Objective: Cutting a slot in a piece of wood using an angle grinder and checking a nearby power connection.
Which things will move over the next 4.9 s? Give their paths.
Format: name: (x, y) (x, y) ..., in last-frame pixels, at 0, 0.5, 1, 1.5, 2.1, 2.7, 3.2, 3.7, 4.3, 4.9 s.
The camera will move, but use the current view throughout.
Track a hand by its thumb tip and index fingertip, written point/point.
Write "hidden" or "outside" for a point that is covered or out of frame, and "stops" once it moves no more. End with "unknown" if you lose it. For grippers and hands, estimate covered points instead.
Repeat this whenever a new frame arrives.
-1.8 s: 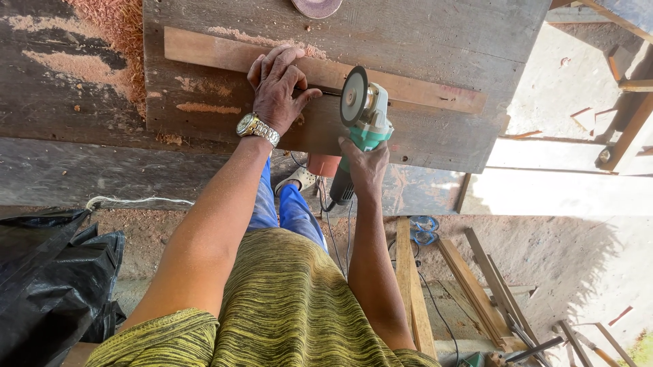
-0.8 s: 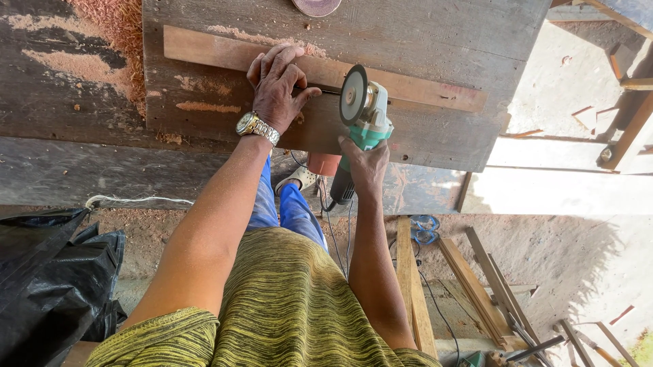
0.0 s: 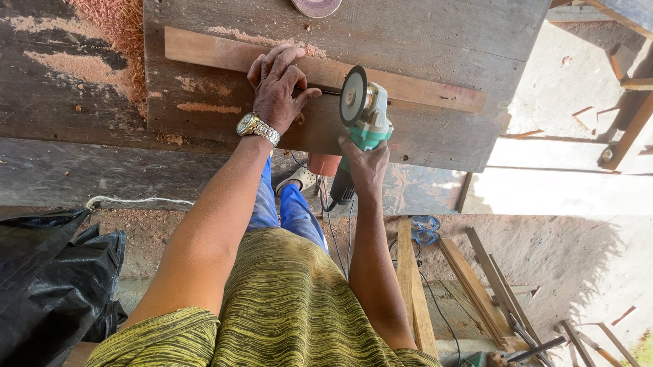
left hand: (319, 94)/(300, 83) (319, 93)/(300, 82) (319, 92)/(300, 81) (320, 86)/(296, 81) (310, 78)/(291, 75) (317, 81)/(291, 78) (320, 87)/(293, 84) (318, 88)/(294, 85) stops
right hand: (343, 139)/(359, 131) (344, 138)/(359, 129) (344, 137)/(358, 127) (346, 137)/(359, 127) (356, 130)/(374, 117) (349, 134)/(362, 121) (347, 136)/(362, 125) (344, 135)/(359, 127) stops

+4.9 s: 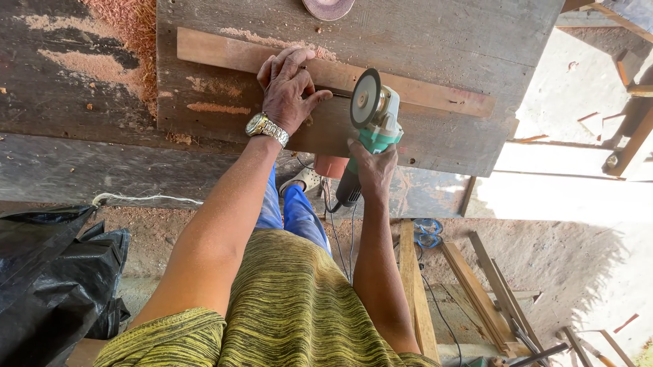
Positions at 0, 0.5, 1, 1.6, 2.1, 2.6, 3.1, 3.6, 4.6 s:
left hand: (330, 97)/(307, 92) (329, 97)/(307, 92) (328, 97)/(307, 92) (328, 96)/(307, 91) (328, 96)/(306, 91) (327, 95)/(306, 90) (329, 95)/(307, 90) (327, 89)/(303, 86) (320, 80)/(299, 78)
right hand: (352, 141)/(367, 134) (352, 141)/(366, 133) (352, 142)/(366, 135) (351, 141)/(365, 134) (351, 141)/(364, 136) (352, 140)/(365, 135) (352, 139)/(366, 132) (357, 139)/(368, 131) (361, 134)/(378, 121)

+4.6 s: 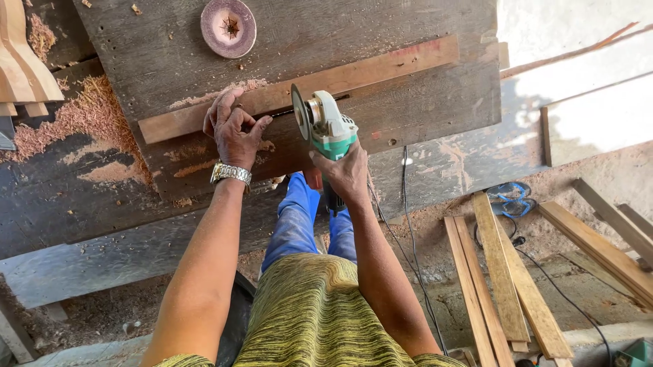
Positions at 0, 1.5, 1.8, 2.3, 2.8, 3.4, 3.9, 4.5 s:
green and silver angle grinder: (331, 140) (325, 143) (325, 143) (325, 142) (325, 142) (337, 150) (349, 154) (350, 158)
right hand: (313, 153)/(329, 132) (306, 159)/(323, 145) (308, 160)/(325, 145) (307, 159)/(322, 146) (308, 160)/(323, 146) (320, 164)/(333, 153) (328, 168)/(343, 155) (328, 172)/(344, 160)

